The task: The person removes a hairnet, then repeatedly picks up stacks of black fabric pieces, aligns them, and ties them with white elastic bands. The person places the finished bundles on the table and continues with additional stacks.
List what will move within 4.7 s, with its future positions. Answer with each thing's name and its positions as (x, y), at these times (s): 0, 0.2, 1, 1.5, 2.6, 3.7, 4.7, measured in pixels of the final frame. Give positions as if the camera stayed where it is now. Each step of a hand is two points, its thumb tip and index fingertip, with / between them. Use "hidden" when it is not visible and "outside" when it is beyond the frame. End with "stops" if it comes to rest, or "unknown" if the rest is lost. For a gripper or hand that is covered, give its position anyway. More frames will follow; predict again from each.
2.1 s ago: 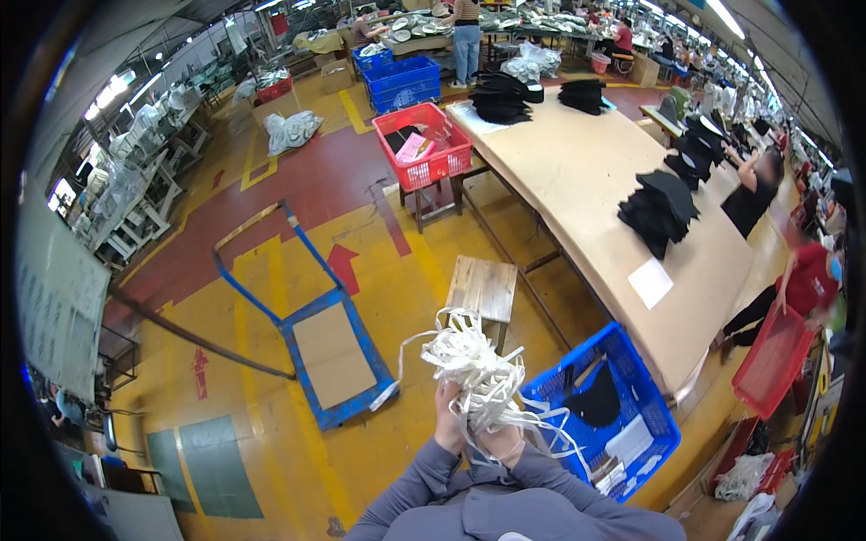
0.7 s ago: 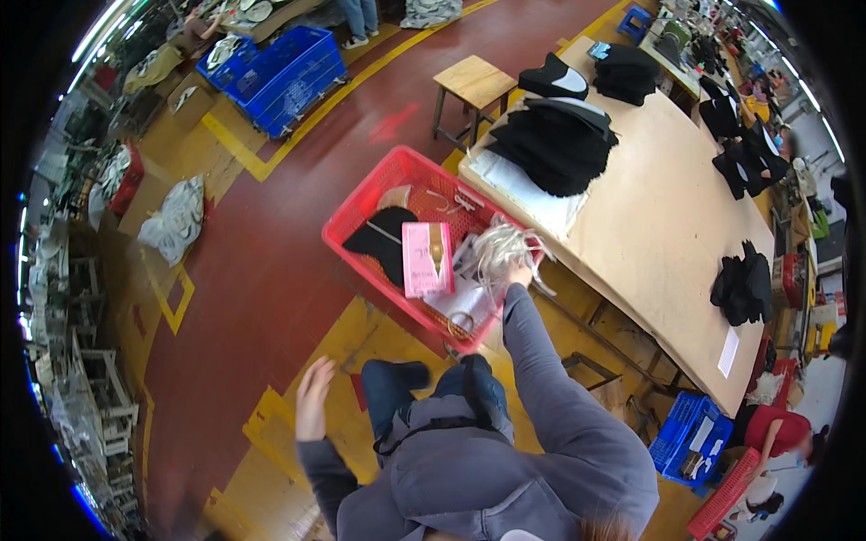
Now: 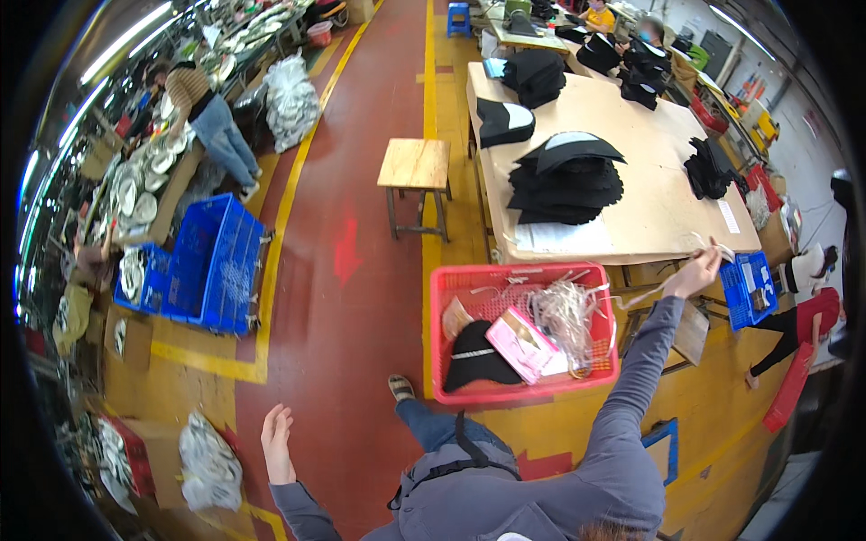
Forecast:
single white elastic band: (693, 264) (637, 206) (370, 161) (470, 140) (481, 158) (496, 93) (514, 119)
left hand: (280, 417)/(281, 406) (281, 337)/(271, 316) (325, 136)/(329, 137) (439, 138)/(445, 148) (481, 134)/(481, 141) (494, 113)/(493, 114) (514, 99)/(512, 106)
right hand: (715, 247)/(709, 236) (578, 207)/(576, 195) (432, 198)/(435, 201) (497, 143)/(499, 149) (492, 186)/(488, 182) (502, 145)/(502, 133) (495, 115)/(501, 118)

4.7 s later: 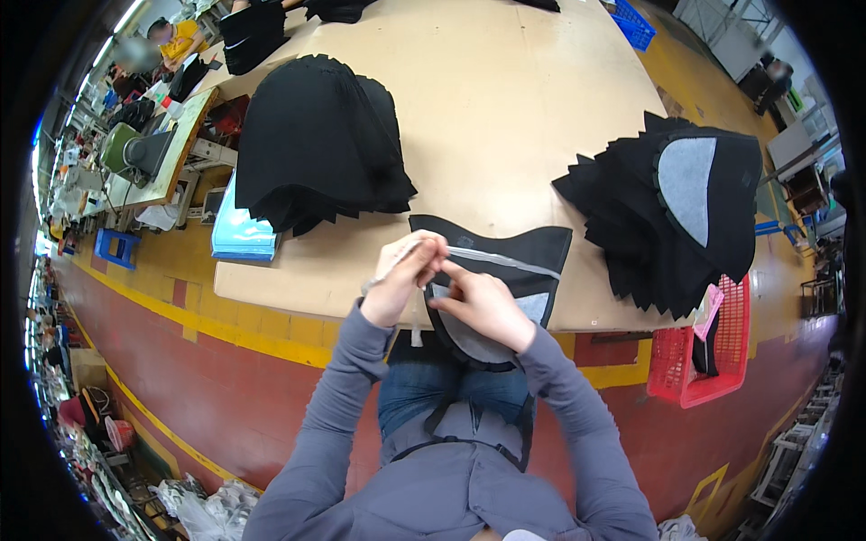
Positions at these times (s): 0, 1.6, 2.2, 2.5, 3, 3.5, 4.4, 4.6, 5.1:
single white elastic band: (490, 258) (490, 284) (513, 287) (519, 285) (468, 284) (461, 284) (475, 95) (460, 81) (448, 78)
small stack of black fabric pieces with grey patch: (492, 281) (492, 281) (492, 281) (492, 281) (492, 281) (492, 281) (500, 112) (477, 103) (460, 95)
thick stack of black fabric pieces: (314, 138) (314, 138) (314, 138) (314, 138) (314, 138) (314, 138) (314, 138) (314, 138) (294, 159)
left hand: (432, 239)/(445, 250) (429, 262)/(444, 259) (438, 280)/(441, 278) (432, 281)/(439, 292) (405, 258)/(417, 264) (393, 248)/(401, 256) (469, 142)/(424, 101) (369, 186)/(372, 163) (280, 201)/(318, 187)
right hand: (443, 299)/(438, 278) (457, 318)/(462, 319) (451, 288)/(453, 282) (453, 286)/(445, 271) (499, 322)/(513, 316) (482, 295)/(508, 312) (551, 138)/(571, 126) (475, 101)/(497, 77) (329, 159)/(359, 115)

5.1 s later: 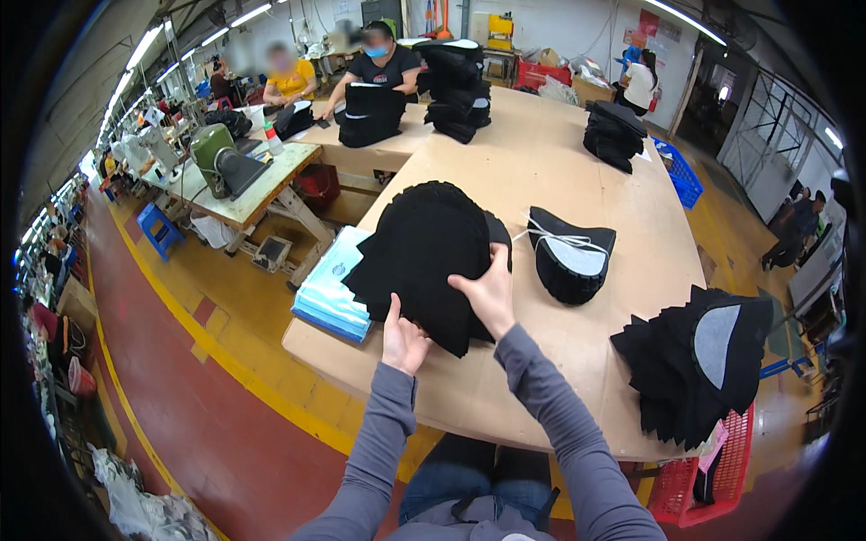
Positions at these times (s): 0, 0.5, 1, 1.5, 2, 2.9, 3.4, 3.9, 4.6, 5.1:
thick stack of black fabric pieces: (422, 264) (451, 392) (451, 388) (442, 389) (411, 386) (423, 396) (418, 393) (415, 392) (414, 394) (473, 396)
left hand: (395, 294)/(426, 293) (411, 403)/(397, 367) (454, 402)/(441, 363) (447, 410)/(392, 334) (376, 389)/(365, 365) (390, 402)/(409, 394) (380, 404)/(401, 393) (378, 405)/(397, 394) (385, 411)/(398, 402) (458, 419)/(439, 380)
right hand: (454, 276)/(487, 248) (520, 408)/(556, 356) (577, 375)/(589, 347) (491, 419)/(542, 359) (477, 260)/(492, 233) (486, 349)/(491, 338) (456, 306)/(496, 283) (455, 304)/(493, 264) (476, 377)/(487, 367) (572, 360)/(542, 341)

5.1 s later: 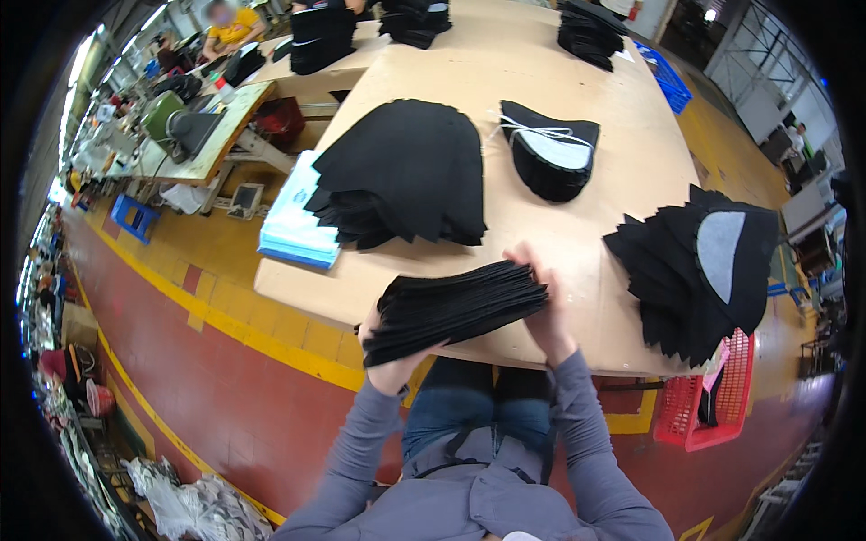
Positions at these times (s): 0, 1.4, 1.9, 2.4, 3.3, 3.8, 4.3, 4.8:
thick stack of black fabric pieces: (453, 311) (538, 288) (561, 299) (558, 316) (539, 328) (557, 284) (553, 303) (533, 313)
left hand: (438, 339)/(411, 298) (423, 329)/(408, 266) (525, 352)/(509, 253) (519, 348)/(510, 263) (507, 339)/(496, 289) (504, 328)/(499, 264) (503, 331)/(496, 278) (471, 406)/(508, 365)
right hand: (560, 263)/(524, 243) (547, 347)/(560, 312) (562, 368)/(611, 300) (574, 356)/(618, 291) (569, 333)/(593, 300) (586, 318)/(604, 282) (582, 329)/(603, 298) (553, 329)/(561, 275)

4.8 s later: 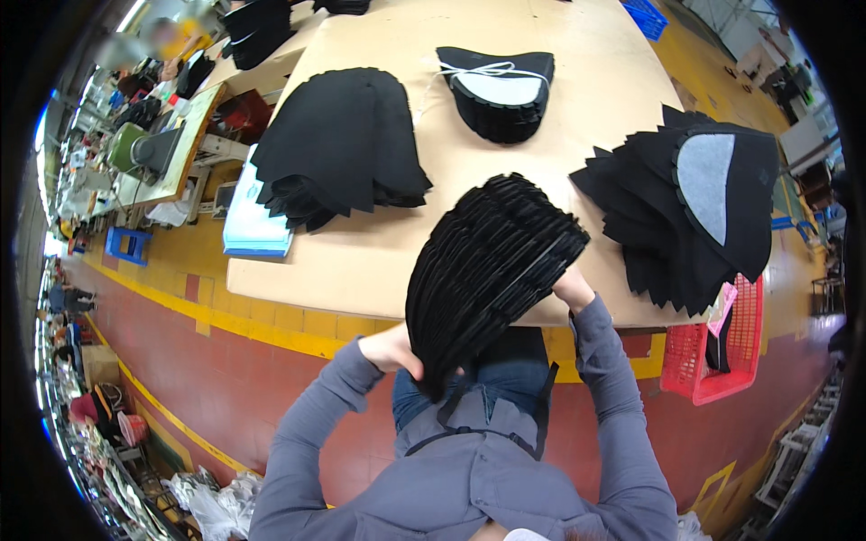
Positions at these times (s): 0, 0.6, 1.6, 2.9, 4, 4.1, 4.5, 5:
thick stack of black fabric pieces: (487, 273) (482, 267) (496, 267) (500, 266) (489, 265) (483, 257) (464, 274) (433, 280)
left hand: (418, 384)/(467, 333) (414, 312)/(441, 305) (461, 301)/(424, 271) (452, 308)/(423, 250) (454, 402)/(488, 332) (456, 404)/(482, 341) (468, 351)/(464, 311) (454, 346)/(452, 318)
right hand: (517, 286)/(520, 225) (525, 277)/(527, 263) (563, 247)/(537, 264) (547, 314)/(562, 277) (526, 276)/(518, 218) (520, 268)/(506, 221) (501, 243)/(504, 212) (479, 302)/(486, 268)

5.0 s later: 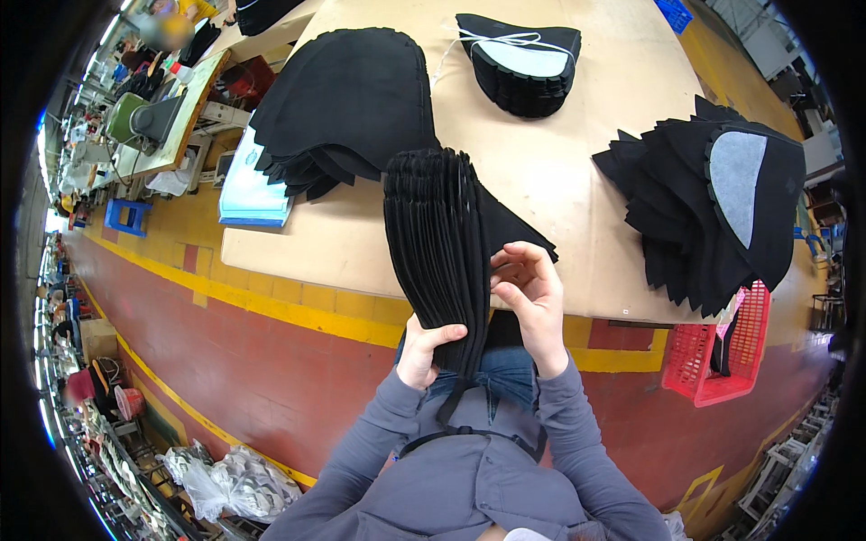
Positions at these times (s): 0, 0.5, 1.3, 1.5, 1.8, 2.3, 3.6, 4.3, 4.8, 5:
thick stack of black fabric pieces: (444, 257) (457, 259) (473, 257) (475, 259) (478, 260) (483, 260) (497, 263) (506, 257) stops
left hand: (463, 331)/(461, 299) (465, 338)/(459, 303) (468, 340)/(457, 302) (467, 344)/(457, 304) (465, 345)/(458, 306) (462, 350)/(458, 305) (468, 358)/(462, 312) (478, 357)/(459, 294) (484, 353)/(457, 294) (484, 353)/(457, 294)
right hand: (496, 285)/(505, 248) (507, 288)/(509, 258) (508, 283)/(522, 261) (513, 281)/(529, 263) (494, 282)/(520, 250) (488, 289)/(506, 277) (517, 302)/(492, 286) (497, 282)/(497, 266) (473, 286)/(493, 273) (478, 288)/(494, 274)

